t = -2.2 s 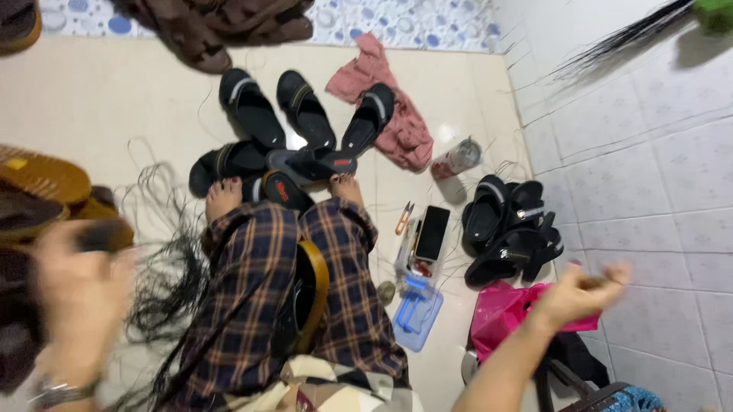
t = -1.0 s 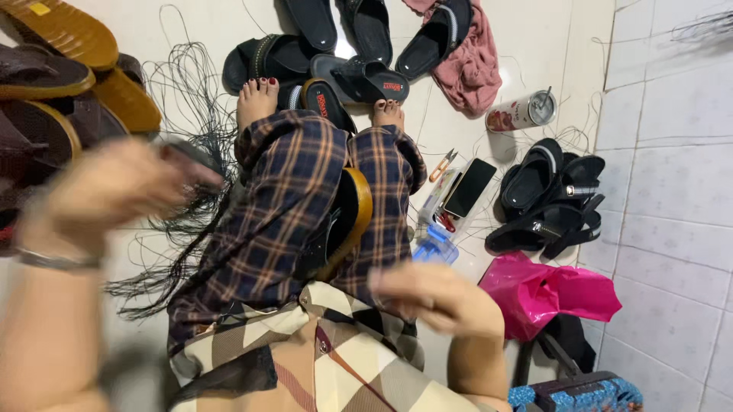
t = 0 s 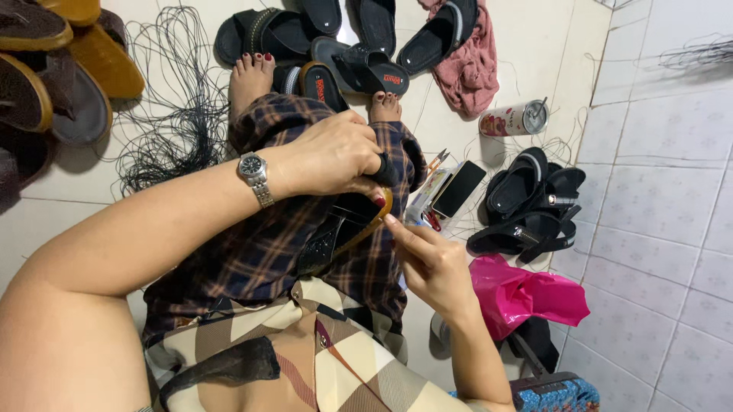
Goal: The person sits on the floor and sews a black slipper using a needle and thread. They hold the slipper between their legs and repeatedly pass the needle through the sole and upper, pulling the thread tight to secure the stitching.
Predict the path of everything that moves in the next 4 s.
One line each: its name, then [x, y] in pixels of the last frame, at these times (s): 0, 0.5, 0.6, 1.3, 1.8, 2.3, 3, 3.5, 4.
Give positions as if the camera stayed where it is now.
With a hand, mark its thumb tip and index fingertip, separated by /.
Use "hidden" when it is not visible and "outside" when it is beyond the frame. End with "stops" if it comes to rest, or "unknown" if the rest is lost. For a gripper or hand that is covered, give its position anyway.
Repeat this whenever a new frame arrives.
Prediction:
black slipper with tan sole: [347, 227] [352, 224] [361, 215] [369, 213] [365, 210] [363, 221] [344, 230] stops
sewing awl with wooden handle: [401, 230] [396, 230] [399, 233] [395, 238] [439, 300] [415, 260] [440, 252] [420, 258] [574, 269]
black sewing thread strand: hidden hidden hidden [373, 229] [373, 234] [374, 238] [347, 222] [356, 231] hidden
left hand: [381, 203]/[357, 175] [381, 204]/[357, 170] [373, 212]/[343, 190] [359, 240]/[365, 230] [371, 256]/[363, 212] [360, 227]/[369, 191] [322, 218]/[319, 212] [328, 246]/[304, 238] [82, 109]/[47, 118]
right hand: [398, 248]/[381, 220] [380, 241]/[380, 220] [387, 246]/[388, 222] [404, 257]/[390, 235] [450, 312]/[424, 270] [384, 252]/[386, 245] [408, 255]/[411, 256] [397, 259]/[387, 250] [605, 262]/[616, 270]

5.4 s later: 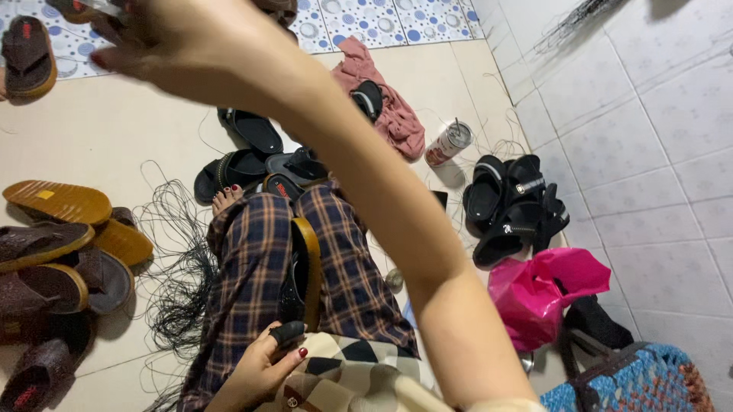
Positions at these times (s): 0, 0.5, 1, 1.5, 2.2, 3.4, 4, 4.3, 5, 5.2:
black slipper with tan sole: [301, 275] [301, 275] [301, 275] [301, 275] [284, 276] [307, 242] [307, 248] stops
sewing awl with wooden handle: [109, 17] [495, 49] [465, 40] [163, 131] [299, 228] [351, 263] [344, 305] [339, 319] [353, 257] [354, 255]
black sewing thread strand: hidden hidden hidden hidden hidden hidden hidden [292, 299] [317, 273] [301, 262]
left hand: [303, 350]/[308, 330] [299, 350]/[308, 327] [300, 350]/[307, 332] [299, 357]/[304, 342] [307, 326]/[302, 311] [302, 250]/[299, 250] [318, 295]/[311, 281] [270, 280]/[280, 271] [138, 263]/[91, 251] [291, 289]/[278, 267]
right hand: [119, 61]/[152, 37] [463, 35]/outside [439, 26]/outside [150, 138]/[81, 35] [297, 227]/[285, 204] [326, 257]/[329, 265] [317, 310]/[312, 307] [317, 325]/[313, 322] [357, 270]/[329, 253] [354, 267]/[328, 251]

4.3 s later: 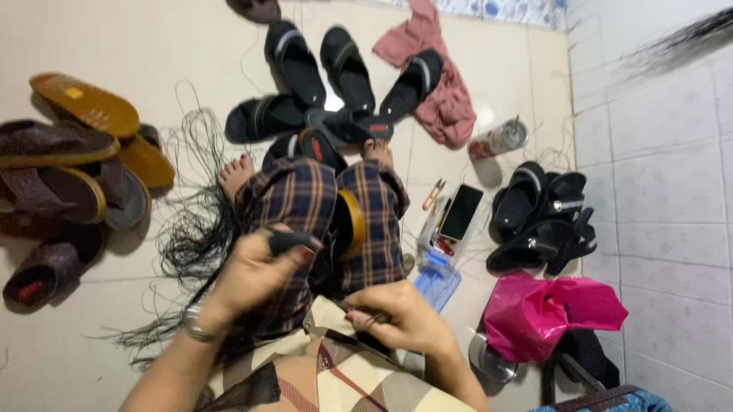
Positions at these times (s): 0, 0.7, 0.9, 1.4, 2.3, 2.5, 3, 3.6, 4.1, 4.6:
black slipper with tan sole: [342, 235] [342, 235] [342, 235] [368, 227] [360, 223] [356, 226] [356, 226] [361, 232] [362, 233] [349, 244]
sewing awl with wooden handle: [373, 315] [396, 250] [398, 248] [403, 250] [380, 239] [385, 254] [387, 259] [414, 278] [415, 262] [622, 294]
black sewing thread strand: [326, 280] [342, 245] [339, 240] hidden hidden hidden [361, 253] [375, 263] [376, 259] [339, 251]
left hand: [306, 253]/[317, 245] [166, 194]/[119, 170] [325, 267]/[312, 237] [361, 253]/[353, 223] [354, 250]/[343, 221] [349, 270]/[334, 255] [342, 263]/[348, 248] [360, 256]/[360, 234] [347, 263]/[340, 257] [140, 188]/[108, 191]
right hand: [350, 316]/[345, 310] [396, 263]/[373, 240] [394, 260]/[372, 237] [410, 273]/[383, 235] [379, 245]/[368, 232] [384, 265]/[374, 243] [389, 266]/[381, 251] [385, 286]/[390, 282] [401, 272]/[392, 273] [662, 276]/[660, 285]

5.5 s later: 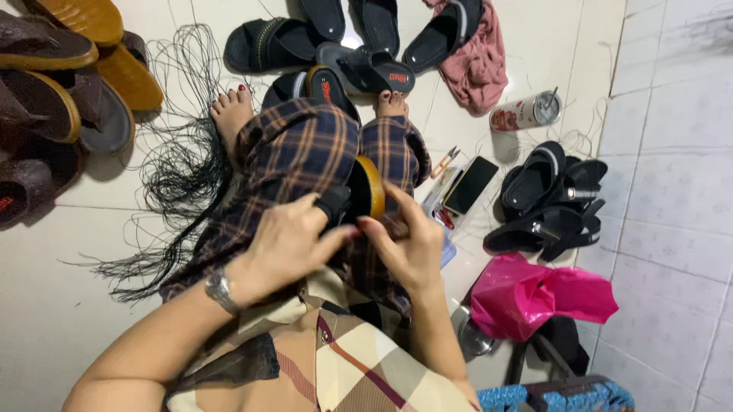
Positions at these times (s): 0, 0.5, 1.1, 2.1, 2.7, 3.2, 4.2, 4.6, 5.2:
sewing awl with wooden handle: [399, 230] [370, 303] [406, 232] [392, 222] [397, 249] [392, 234] [402, 245] [414, 270] [425, 278]
black sewing thread strand: hidden hidden [318, 205] hidden hidden [356, 222] [367, 233] [374, 242] [374, 242]
left hand: [348, 234]/[329, 225] [354, 244]/[338, 244] [195, 164]/[150, 168] [361, 213]/[346, 198] [328, 246]/[318, 249] [336, 256]/[333, 248] [349, 243]/[359, 227] [356, 229]/[359, 194] [358, 226]/[363, 191]
right hand: [362, 213]/[375, 196] [372, 304]/[353, 285] [408, 243]/[384, 217] [396, 229]/[379, 213] [389, 248]/[379, 232] [393, 243]/[388, 229] [420, 269]/[389, 233] [387, 269]/[391, 268] [393, 284]/[394, 281]

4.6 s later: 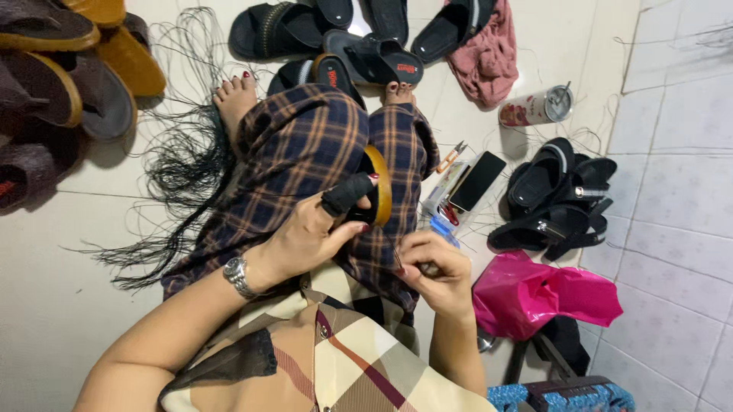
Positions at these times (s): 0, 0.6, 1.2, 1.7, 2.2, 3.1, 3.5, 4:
sewing awl with wooden handle: [424, 268] [436, 276] [423, 269] [436, 248] [623, 300] [402, 246] [407, 237] [404, 230]
black sewing thread strand: [384, 238] [383, 239] [383, 239] [387, 236] [346, 214] hidden hidden hidden
left hand: [365, 225]/[369, 190] [368, 222]/[374, 186] [368, 222]/[374, 186] [356, 231]/[348, 220] [119, 116]/[81, 114] [357, 219]/[344, 218] [360, 208]/[322, 226] [354, 216]/[316, 240]
right hand: [397, 266]/[400, 265] [403, 281]/[405, 279] [390, 264]/[393, 261] [416, 253]/[408, 252] [665, 293]/[687, 291] [374, 234]/[375, 237] [376, 224]/[377, 231] [373, 224]/[376, 222]

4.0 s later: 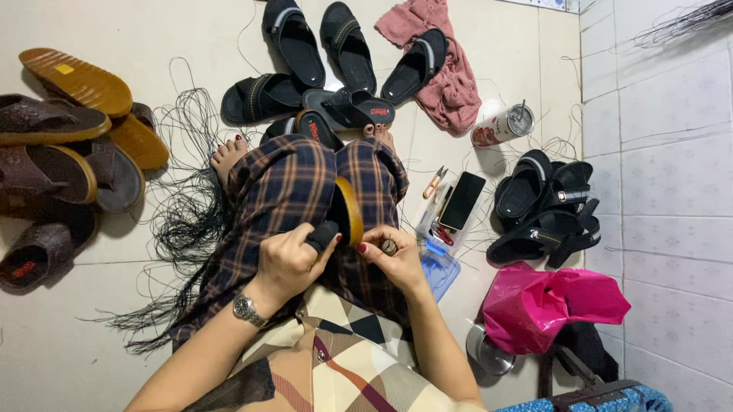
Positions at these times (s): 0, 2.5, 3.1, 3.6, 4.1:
black slipper with tan sole: [344, 215] [351, 253] [320, 220] [354, 207] [339, 194]
sewing awl with wooden handle: [387, 246] [386, 308] [368, 264] [374, 224] [334, 240]
left hand: [336, 236]/[304, 264] [330, 257]/[318, 275] [327, 262]/[315, 264] [158, 235]/[172, 221] [207, 243]/[212, 236]
right hand: [358, 244]/[361, 243] [371, 287]/[367, 299] [351, 272]/[342, 268] [355, 225]/[368, 180] [338, 229]/[343, 192]

